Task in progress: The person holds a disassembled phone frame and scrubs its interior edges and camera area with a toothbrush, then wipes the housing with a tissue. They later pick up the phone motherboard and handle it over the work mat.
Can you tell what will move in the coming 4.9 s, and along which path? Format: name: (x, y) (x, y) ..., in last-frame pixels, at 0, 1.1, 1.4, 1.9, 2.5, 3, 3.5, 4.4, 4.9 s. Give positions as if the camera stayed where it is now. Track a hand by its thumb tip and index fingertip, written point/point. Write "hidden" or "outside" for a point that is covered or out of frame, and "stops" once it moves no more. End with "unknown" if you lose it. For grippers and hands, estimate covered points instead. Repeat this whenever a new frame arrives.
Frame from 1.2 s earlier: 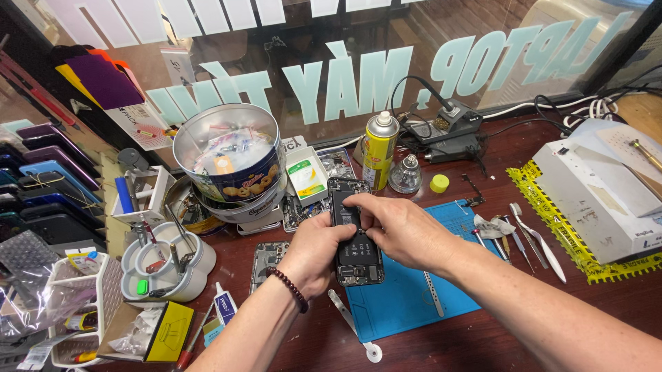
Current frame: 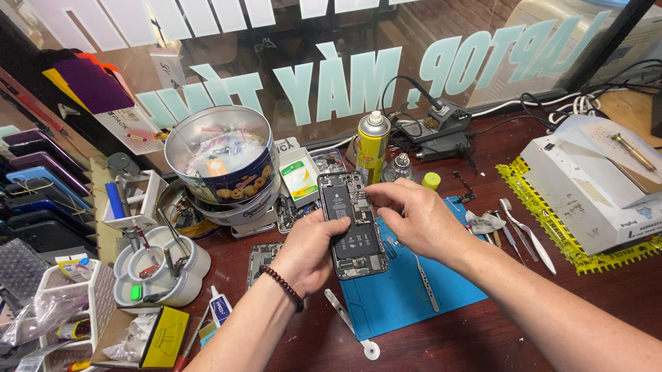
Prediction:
disassembled phone frame with black battery: (352, 224) (363, 222) (356, 204) (341, 216) (352, 204) (347, 201) (346, 199) (350, 203) (346, 206)
black phone flex cable: (465, 190) (465, 190) (465, 190) (447, 188) (476, 151) (413, 176) (399, 199) (411, 185) (416, 182)
left hand: (347, 217)/(356, 211) (367, 214)/(368, 208) (355, 192)/(353, 189) (337, 204)/(339, 203) (353, 184)/(350, 183) (354, 183)/(350, 178) (350, 182)/(347, 179) (358, 186)/(353, 182) (345, 191)/(343, 187)
right hand: (380, 211)/(367, 190) (412, 198)/(415, 192) (461, 181)/(466, 183) (438, 194)/(443, 193) (452, 151)/(446, 144) (386, 172)/(380, 166) (378, 194)/(376, 192) (386, 180)/(373, 171) (389, 175)/(383, 174)

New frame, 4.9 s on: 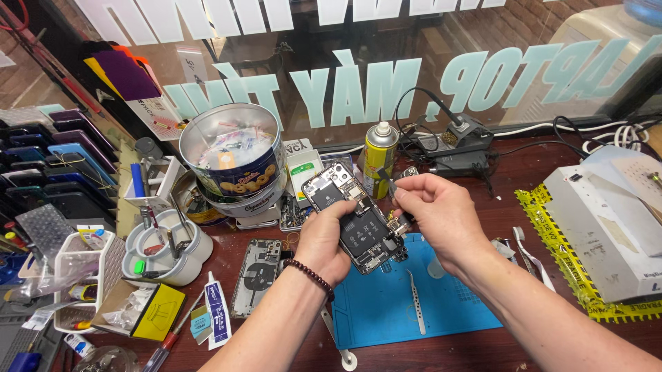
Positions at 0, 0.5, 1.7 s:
black phone flex cable: (396, 211) (382, 242) (382, 249)
left hand: (352, 202)/(350, 198) (340, 195)/(349, 196) (362, 211)/(355, 202)
right hand: (397, 192)/(392, 189) (375, 222)/(372, 221) (380, 226)/(387, 220)

